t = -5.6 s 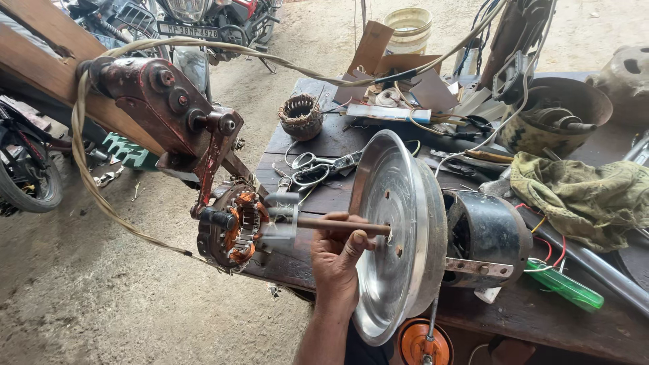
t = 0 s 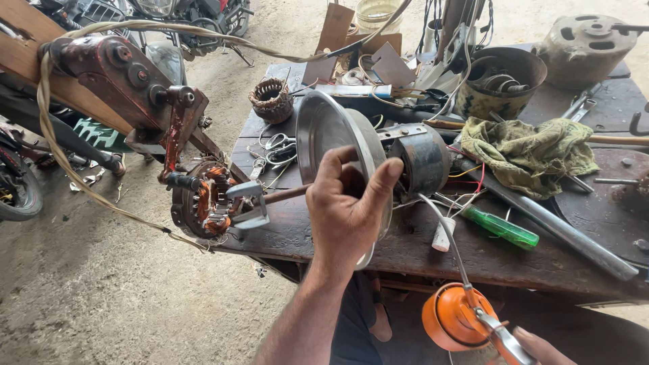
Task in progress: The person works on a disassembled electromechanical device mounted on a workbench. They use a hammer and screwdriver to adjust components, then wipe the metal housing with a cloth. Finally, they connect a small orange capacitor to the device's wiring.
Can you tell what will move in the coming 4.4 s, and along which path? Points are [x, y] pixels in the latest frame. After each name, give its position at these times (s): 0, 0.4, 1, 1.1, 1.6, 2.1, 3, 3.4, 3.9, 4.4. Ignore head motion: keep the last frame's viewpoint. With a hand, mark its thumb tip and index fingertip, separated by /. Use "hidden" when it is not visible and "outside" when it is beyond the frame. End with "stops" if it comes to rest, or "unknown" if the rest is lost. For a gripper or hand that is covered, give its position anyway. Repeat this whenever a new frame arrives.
electric motor with steel dish and shaft: [367, 162] [351, 139] [341, 148] [343, 153] [347, 158] [352, 157] stops
orange pump oil can: hidden hidden [403, 263] [399, 261] [382, 258] [377, 256] stops
left hand: [393, 166]/[374, 160] [373, 130]/[351, 123] [363, 179]/[340, 157] [363, 201]/[345, 184] [348, 255]/[342, 237] [345, 249]/[340, 237] [347, 251]/[344, 239] stops

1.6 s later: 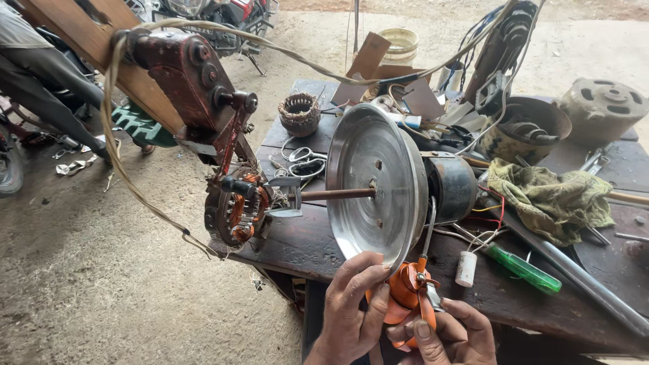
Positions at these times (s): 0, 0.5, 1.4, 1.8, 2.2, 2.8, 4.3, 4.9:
right hand: [423, 322]/[447, 299] [446, 309]/[439, 293] [447, 304]/[433, 287] [445, 303]/[428, 287] [441, 300]/[426, 283] [440, 304]/[420, 286] [451, 300]/[422, 283] [451, 305]/[422, 283]

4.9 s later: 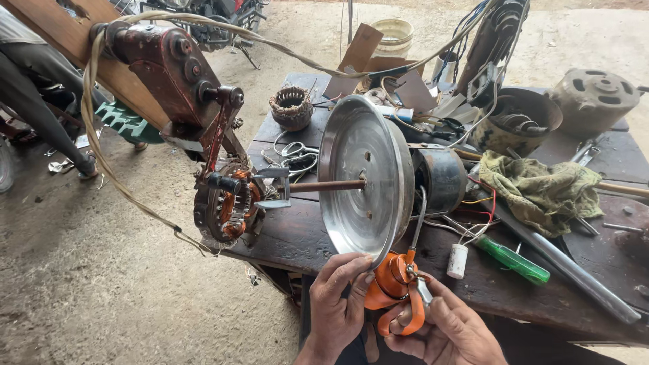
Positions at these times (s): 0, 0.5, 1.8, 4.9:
electric motor with steel dish and shaft: [387, 179] [388, 179] [385, 175] [381, 166]
left hand: [371, 272]/[370, 258] [370, 272]/[369, 258] [366, 266]/[366, 252] [336, 168]/[333, 162]
right hand: [440, 296]/[413, 275] [432, 297]/[411, 275] [421, 290]/[406, 271] unknown

